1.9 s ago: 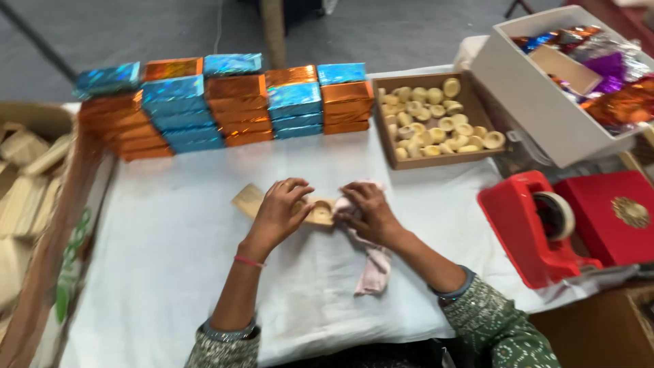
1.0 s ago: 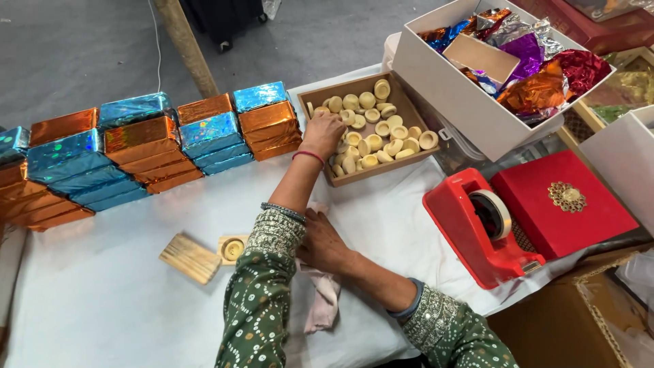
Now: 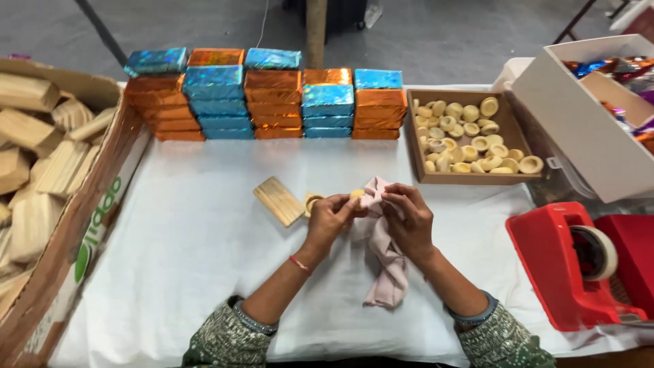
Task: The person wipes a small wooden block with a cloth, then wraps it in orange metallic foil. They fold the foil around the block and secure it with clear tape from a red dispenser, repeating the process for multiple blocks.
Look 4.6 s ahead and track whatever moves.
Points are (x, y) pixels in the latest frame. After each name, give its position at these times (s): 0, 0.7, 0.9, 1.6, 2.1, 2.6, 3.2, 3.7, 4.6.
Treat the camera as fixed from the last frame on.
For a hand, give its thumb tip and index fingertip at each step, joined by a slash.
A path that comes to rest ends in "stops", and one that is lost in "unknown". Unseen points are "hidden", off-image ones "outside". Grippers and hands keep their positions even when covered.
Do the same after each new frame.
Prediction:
small round wooden cup: (357, 197) (374, 202) (369, 204) (371, 204) (372, 204) (368, 208) (371, 204) (372, 203) (366, 196)
left hand: (356, 201)/(361, 200) (369, 210)/(369, 200) (371, 208)/(372, 207) (367, 210)/(376, 199) (367, 211)/(376, 198) (367, 203)/(373, 208) (367, 207)/(377, 199) (371, 209)/(378, 198) (362, 202)/(366, 187)
right hand: (383, 204)/(384, 194) (374, 211)/(371, 195) (378, 210)/(374, 192) (382, 210)/(374, 187) (380, 209)/(376, 187) (379, 210)/(374, 192) (380, 208)/(374, 189) (381, 206)/(377, 188) (373, 215)/(369, 202)

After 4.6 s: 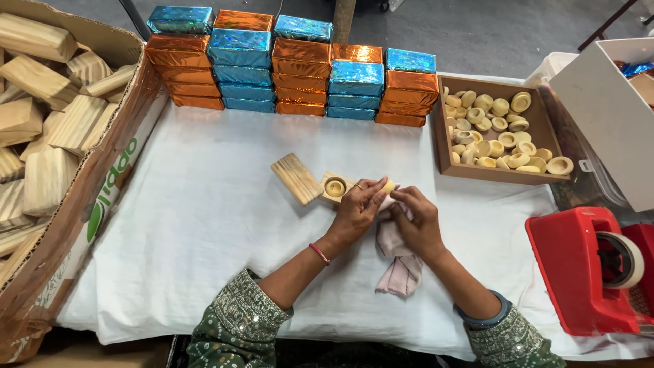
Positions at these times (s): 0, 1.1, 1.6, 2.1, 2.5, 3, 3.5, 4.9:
small round wooden cup: (387, 187) (386, 190) (388, 188) (381, 192) (377, 186) (379, 186) (379, 189) (363, 197)
left hand: (383, 192)/(388, 178) (387, 196)/(390, 191) (384, 193)/(387, 176) (380, 188)/(375, 185) (377, 191)/(380, 177) (379, 192)/(376, 177) (382, 192)/(383, 177) (357, 193)/(360, 187)
right hand: (392, 207)/(389, 193) (396, 200)/(392, 183) (402, 195)/(390, 188) (394, 200)/(391, 188) (393, 202)/(388, 180) (399, 199)/(397, 189) (392, 208)/(383, 194) (404, 201)/(396, 196)

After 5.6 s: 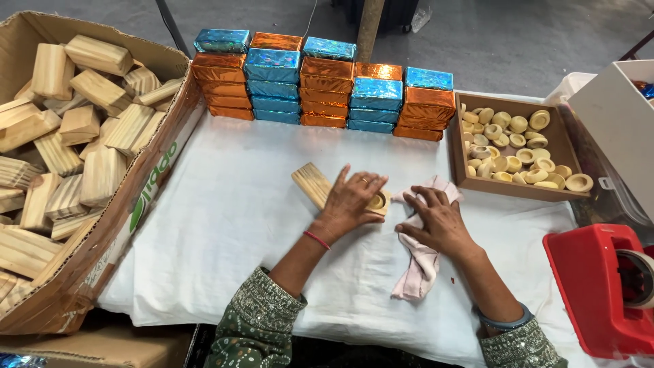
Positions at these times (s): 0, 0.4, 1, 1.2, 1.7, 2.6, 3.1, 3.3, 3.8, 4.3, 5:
pale pink cloth: (421, 245) (424, 238) (446, 232) stops
flat wooden lid: (313, 184) (317, 190) (325, 176) (358, 180) (368, 203) (364, 207) (370, 207) stops
wooden block with two round holes: (366, 201) (361, 200) (366, 200) (368, 203) (369, 212) (361, 216) (369, 216) stops
left hand: (382, 222)/(384, 177) (312, 155)/(298, 146) (345, 178)/(309, 159) (360, 195)/(342, 162) (365, 223)/(369, 190) (351, 227)/(350, 198) (380, 211)/(374, 179) (380, 210)/(374, 181) (380, 213)/(371, 187) stops
right hand: (401, 222)/(406, 194) (431, 205)/(434, 193) (375, 223)/(391, 186) (378, 224)/(389, 189) (379, 226)/(384, 188) (376, 229)/(383, 197) (405, 204)/(414, 180) (437, 187)/(442, 172) (651, 125)/outside outside outside

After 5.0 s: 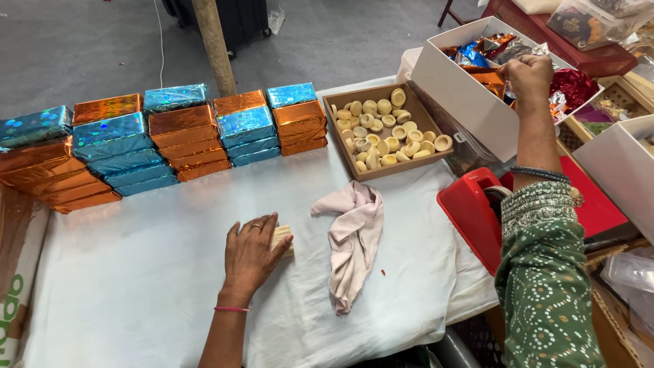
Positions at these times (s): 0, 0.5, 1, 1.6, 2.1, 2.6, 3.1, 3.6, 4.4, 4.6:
left hand: (291, 236)/(274, 215) (291, 237)/(274, 216) (291, 237)/(275, 216) (291, 237)/(275, 215) (291, 237)/(273, 216) (290, 236)/(273, 215) (290, 236)/(273, 216) (291, 236)/(273, 215) (290, 235)/(273, 214) (301, 222)/(285, 202)
right hand: (506, 70)/(502, 70) (488, 76)/(491, 72) (496, 74)/(497, 72) (493, 72)/(499, 70) (501, 71)/(505, 68) (499, 72)/(504, 70) (494, 70)/(498, 69) (501, 69)/(504, 63) (500, 57)/(501, 55) (496, 61)/(498, 60)

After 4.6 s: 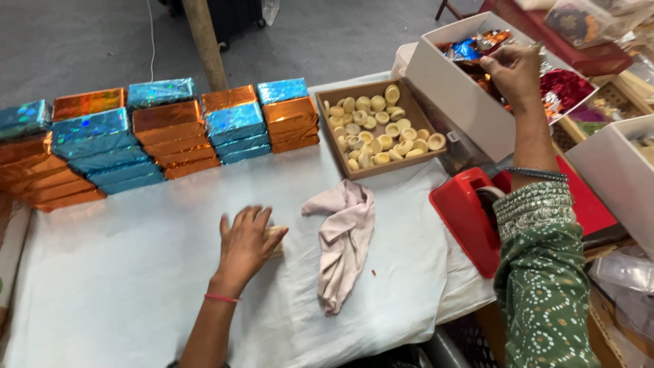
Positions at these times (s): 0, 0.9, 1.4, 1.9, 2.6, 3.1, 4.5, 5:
orange and silver foil sheet: (484, 76) (466, 88) (465, 95) (463, 87) (444, 78) (459, 84) (438, 78) (440, 39)
left hand: (289, 226)/(272, 205) (454, 72)/(453, 75) (462, 87)/(458, 88) (452, 74)/(452, 70) (414, 82)/(419, 79) (454, 46)/(434, 77) (439, 60)/(434, 69) outside/(377, 13)
right hand: (483, 60)/(485, 58) (474, 87)/(468, 76) (469, 98)/(468, 91) (471, 109)/(464, 94) (472, 107)/(467, 93) (471, 110)/(469, 94) (445, 88)/(445, 80) (457, 102)/(460, 89)

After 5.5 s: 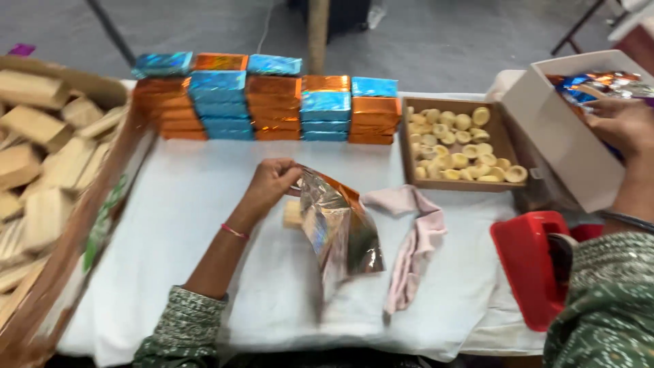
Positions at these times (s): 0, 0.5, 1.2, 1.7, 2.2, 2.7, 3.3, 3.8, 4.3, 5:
flat wooden lid: (296, 213) (296, 213) (296, 213) (296, 213) (296, 213) (296, 213) (296, 213) (296, 213) (340, 186) (380, 167)
wooden block with two round holes: (296, 222) (296, 222) (296, 222) (296, 222) (296, 222) (296, 222) (296, 222) (296, 222) (338, 196) (378, 177)
orange and silver foil sheet: (335, 225) (313, 242) (285, 241) (290, 234) (294, 219) (287, 219) (279, 235) (278, 240) (268, 223) (286, 205)
left hand: (302, 168)/(308, 174) (278, 187)/(288, 191) (271, 184)/(276, 192) (261, 190)/(269, 190) (245, 206)/(245, 214) (241, 211)/(236, 219) (204, 222)/(196, 206) (291, 224)/(284, 193) (299, 220)/(290, 191) (313, 198)/(297, 171)
right hand: (581, 114)/(590, 104) (350, 223)/(347, 192) (280, 260)/(299, 228) (304, 238)/(306, 230) (317, 214)/(311, 210) (322, 207)/(320, 199) (298, 231)/(305, 225) (309, 231)/(306, 218) (342, 207)/(349, 174) (282, 250)/(273, 232)

